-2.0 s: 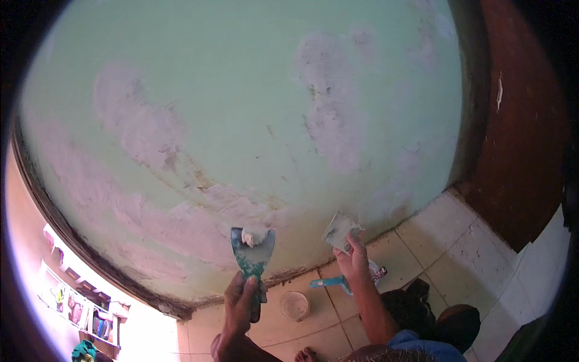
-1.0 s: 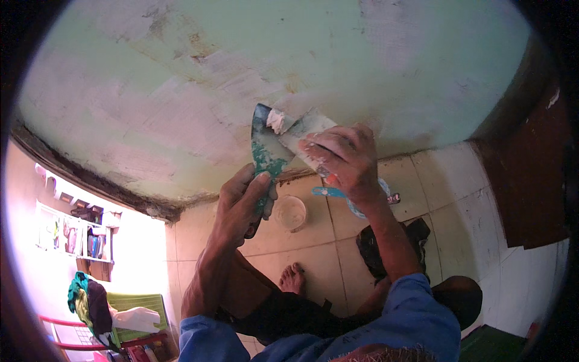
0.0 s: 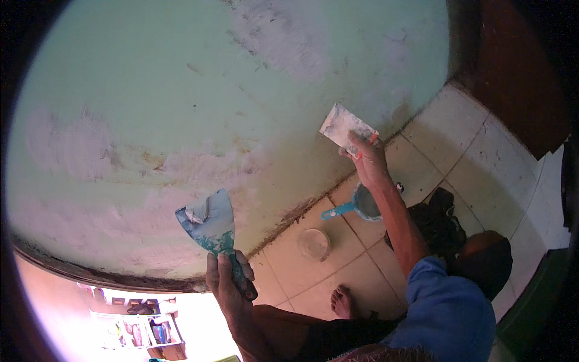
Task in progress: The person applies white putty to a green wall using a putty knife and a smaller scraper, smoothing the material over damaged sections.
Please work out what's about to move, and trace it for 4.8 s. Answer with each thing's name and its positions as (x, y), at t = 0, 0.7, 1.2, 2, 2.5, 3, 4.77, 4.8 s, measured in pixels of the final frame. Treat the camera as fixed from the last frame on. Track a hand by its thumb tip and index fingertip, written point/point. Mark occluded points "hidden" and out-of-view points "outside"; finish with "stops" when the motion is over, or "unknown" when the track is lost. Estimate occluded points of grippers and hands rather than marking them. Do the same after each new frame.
small flat scraper with orange edge: (348, 130) (358, 108) (338, 85) (307, 94) (344, 73) (303, 86) (343, 82) (340, 79)
right hand: (352, 134)/(352, 125) (349, 117)/(351, 102) (340, 95)/(335, 72) (305, 106)/(308, 81) (336, 88)/(347, 61) (300, 101)/(305, 72) (334, 102)/(337, 75) (338, 95)/(343, 69)

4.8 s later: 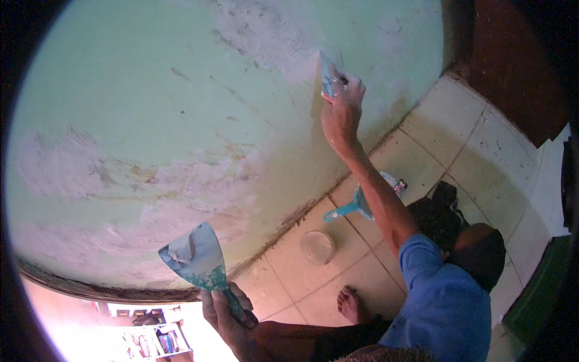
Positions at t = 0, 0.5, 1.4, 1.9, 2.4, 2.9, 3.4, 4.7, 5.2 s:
green-handled putty knife: (208, 277) (210, 279) (206, 279) (206, 280) (208, 279) (223, 267) (252, 255) (174, 283) (163, 289)
small flat scraper with orange edge: (329, 78) (319, 69) (292, 85) (339, 65) (301, 121) (308, 132) (274, 214) (247, 144) (157, 161)
left hand: (212, 289)/(221, 284) (213, 291)/(221, 283) (209, 293)/(216, 286) (211, 292)/(216, 283) (213, 293)/(220, 286) (219, 278)/(233, 272) (242, 267)/(264, 271) (179, 296)/(189, 285) (168, 301)/(173, 287)
right hand: (327, 96)/(332, 66) (324, 78)/(313, 56) (294, 99)/(298, 68) (330, 81)/(343, 55) (306, 129)/(299, 107) (303, 150)/(306, 124) (292, 217)/(267, 216) (255, 161)/(245, 147) (175, 166)/(147, 169)

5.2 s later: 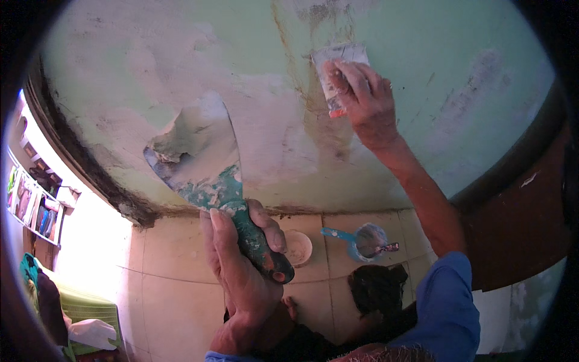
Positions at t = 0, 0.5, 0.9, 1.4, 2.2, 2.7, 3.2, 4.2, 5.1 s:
green-handled putty knife: (214, 188) (202, 187) (199, 187) (205, 181) (205, 174) (201, 177) (212, 175) (211, 176) (204, 181)
small flat scraper with orange edge: (343, 78) (355, 74) (357, 122) (288, 31) (313, 53) (306, 49) (331, 78) (293, 39) (385, 63)
left hand: (210, 213)/(234, 197) (198, 209)/(220, 195) (198, 210)/(221, 197) (209, 203)/(229, 191) (209, 194)/(226, 186) (200, 197)/(222, 189) (211, 195)/(236, 192) (211, 196)/(233, 193) (198, 207)/(223, 193)
right hand: (341, 98)/(331, 70) (344, 95)/(342, 60) (355, 135)/(347, 105) (306, 46)/(266, 33) (326, 69)/(292, 53) (325, 72)/(290, 48) (345, 97)/(313, 79) (300, 65)/(277, 26) (380, 78)/(383, 35)

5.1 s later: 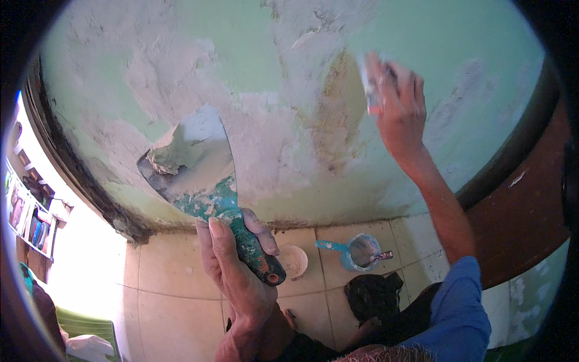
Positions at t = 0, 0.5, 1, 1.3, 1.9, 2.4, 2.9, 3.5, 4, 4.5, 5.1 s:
small flat scraper with orange edge: (375, 83) (325, 83) (371, 86) (323, 50) (315, 61) (302, 56) (384, 32) (379, 66) (386, 59) (414, 47) (399, 25)
right hand: (370, 98)/(373, 57) (320, 97)/(313, 64) (363, 100)/(366, 63) (306, 67)/(324, 27) (313, 83)/(302, 46) (293, 79)/(300, 32) (385, 40)/(380, 9) (380, 75)/(374, 41) (394, 70)/(378, 43) (418, 53)/(409, 19) (408, 36)/(393, 1)

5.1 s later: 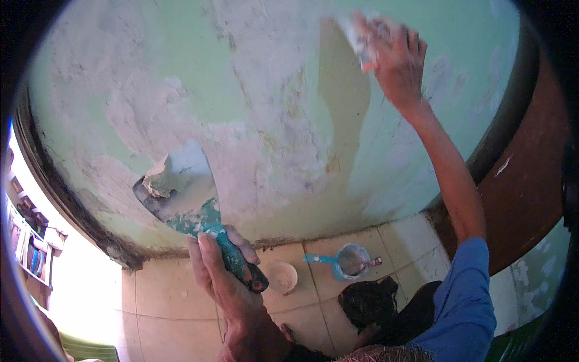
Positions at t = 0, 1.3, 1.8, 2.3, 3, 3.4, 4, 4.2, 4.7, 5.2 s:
small flat scraper with orange edge: (362, 41) (330, 44) (315, 96) (320, 77) (318, 98) (357, 88) (328, 159) (355, 129) (323, 165) (324, 162)
left hand: (199, 236)/(219, 233) (204, 231)/(222, 226) (203, 233)/(220, 227) (206, 232)/(220, 224) (196, 235)/(215, 228) (197, 232)/(216, 222) (189, 237)/(210, 229) (187, 239)/(209, 230) (193, 233)/(210, 224) (196, 233)/(212, 228)
right hand: (372, 49)/(354, 18) (334, 55)/(330, 27) (329, 103)/(306, 82) (336, 81)/(305, 69) (333, 107)/(308, 90) (363, 98)/(349, 70) (336, 176)/(320, 149) (358, 142)/(349, 114) (327, 177)/(314, 157) (327, 184)/(317, 152)

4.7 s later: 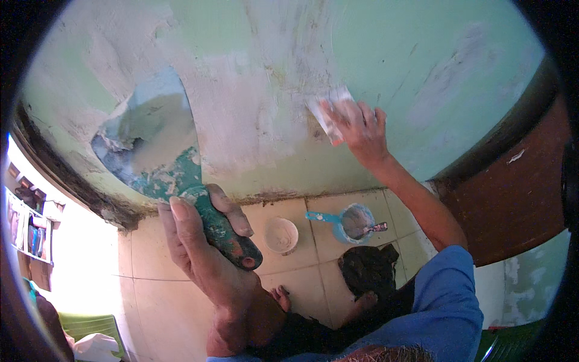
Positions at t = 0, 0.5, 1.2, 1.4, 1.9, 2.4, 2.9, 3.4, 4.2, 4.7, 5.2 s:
green-handled putty knife: (172, 175) (169, 175) (175, 170) (175, 176) (168, 188) (184, 180) (189, 171) (167, 181) (206, 174) (315, 164) (337, 160)
small flat scraper with orange edge: (335, 114) (336, 111) (342, 154) (329, 170) (327, 175) (310, 149) (288, 164) (351, 146) (328, 129) (366, 147) (380, 149)
left hand: (166, 200)/(190, 185) (168, 201)/(191, 191) (178, 199)/(198, 187) (178, 205)/(201, 195) (167, 221)/(192, 205) (184, 211)/(201, 196) (191, 199)/(207, 192) (165, 211)/(184, 200) (213, 209)/(231, 202) (314, 187)/(313, 198) (335, 181)/(333, 192)
right hand: (337, 129)/(325, 104) (336, 137)/(330, 99) (337, 166)/(343, 137) (318, 181)/(327, 152) (323, 179)/(323, 159) (304, 161)/(320, 138) (288, 171)/(298, 148) (346, 155)/(350, 135) (322, 148)/(327, 126) (365, 155)/(364, 149) (376, 157)/(378, 148)

